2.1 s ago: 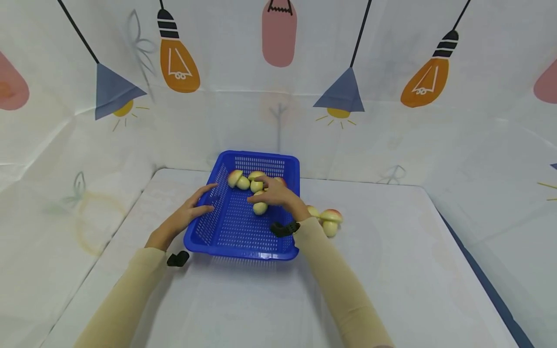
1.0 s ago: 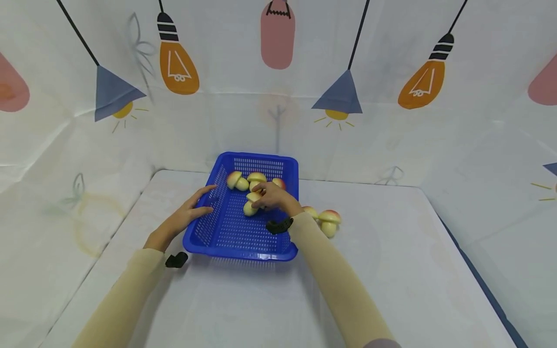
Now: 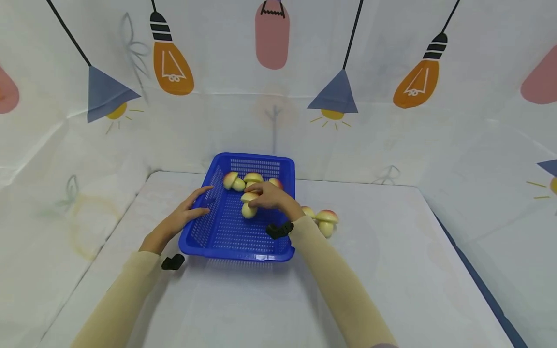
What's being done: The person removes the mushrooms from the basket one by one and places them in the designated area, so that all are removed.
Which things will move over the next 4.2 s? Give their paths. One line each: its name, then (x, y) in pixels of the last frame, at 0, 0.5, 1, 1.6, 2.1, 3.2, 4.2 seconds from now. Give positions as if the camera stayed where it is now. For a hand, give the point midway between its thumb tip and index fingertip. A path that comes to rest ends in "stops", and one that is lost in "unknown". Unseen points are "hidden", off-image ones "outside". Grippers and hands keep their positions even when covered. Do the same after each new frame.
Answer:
toy mushroom with red-yellow cap: (250, 204) (259, 196) (269, 193) (297, 204) (325, 204) (359, 218) (351, 228)
right hand: (247, 199) (255, 189) (268, 186) (298, 197) (328, 200) (364, 215) (355, 223)

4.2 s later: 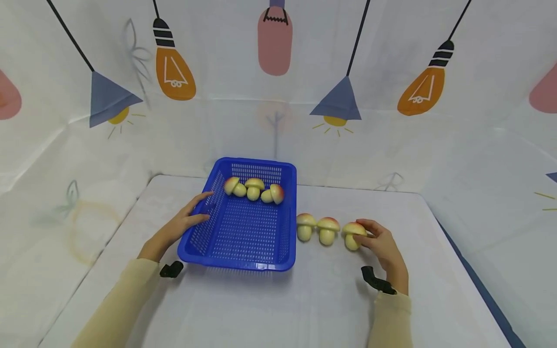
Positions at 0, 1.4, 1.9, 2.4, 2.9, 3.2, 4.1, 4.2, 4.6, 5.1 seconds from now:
right hand: (358, 230) (358, 229) (362, 229) (364, 213) (322, 194) (290, 184) (249, 177) stops

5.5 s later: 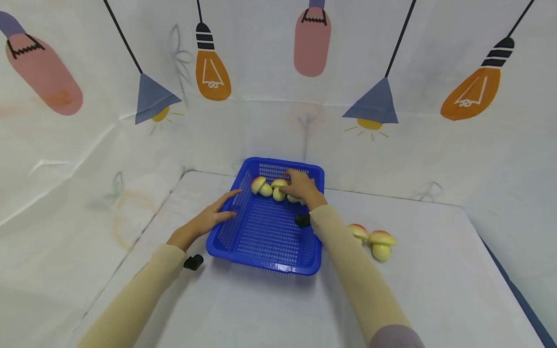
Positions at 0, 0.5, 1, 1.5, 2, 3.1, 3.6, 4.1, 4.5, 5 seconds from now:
toy mushroom with red-yellow cap: (279, 189) (279, 189) (279, 189) (279, 189) (280, 192) (279, 198) (278, 199) (278, 194) (286, 187) (325, 192)
right hand: (282, 183) (282, 185) (281, 183) (281, 185) (279, 187) (276, 195) (275, 196) (277, 191) (284, 185) (325, 191)

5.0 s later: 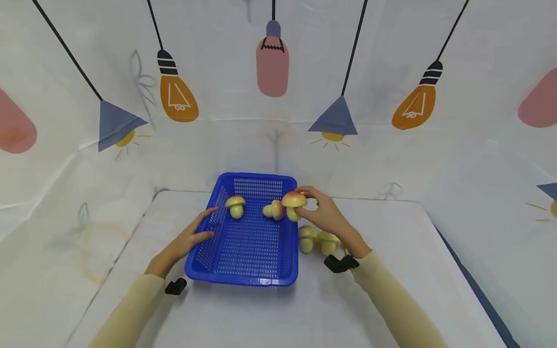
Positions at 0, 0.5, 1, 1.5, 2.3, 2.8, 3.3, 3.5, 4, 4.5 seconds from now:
toy mushroom with red-yellow cap: (294, 204) (331, 221) (353, 233) (372, 242) (380, 249) (378, 250) (375, 248) stops
right hand: (295, 202) (335, 219) (360, 232) (379, 239) (386, 247) (383, 247) (381, 246) stops

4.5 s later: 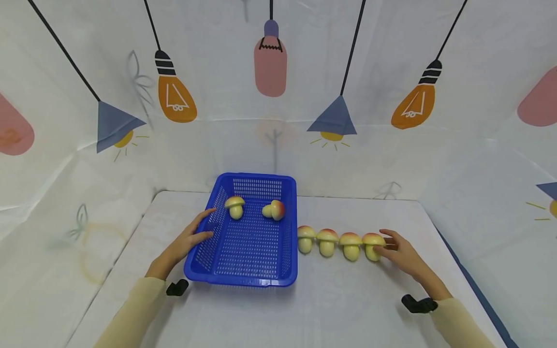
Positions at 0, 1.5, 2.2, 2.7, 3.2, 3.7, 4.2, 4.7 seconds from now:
right hand: (380, 243) (308, 193) (248, 200) (232, 203) (231, 201) (230, 205) (229, 210) (227, 212)

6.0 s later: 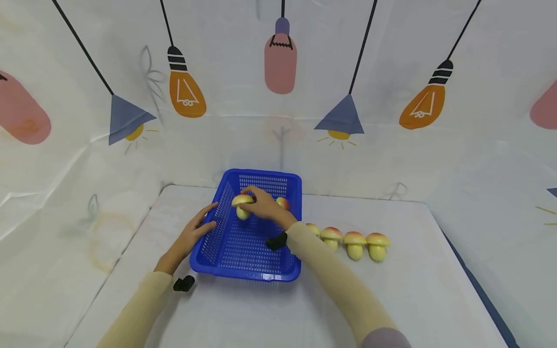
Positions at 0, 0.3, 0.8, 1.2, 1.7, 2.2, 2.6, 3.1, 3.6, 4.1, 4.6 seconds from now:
toy mushroom with red-yellow cap: (243, 205) (251, 204) (262, 197) (276, 196) (303, 203) (336, 217) (367, 229) (396, 240) (406, 242) (409, 246) (409, 248)
right hand: (239, 201) (247, 199) (261, 192) (277, 190) (305, 197) (340, 214) (374, 224) (404, 236) (415, 241) (416, 244) (416, 246)

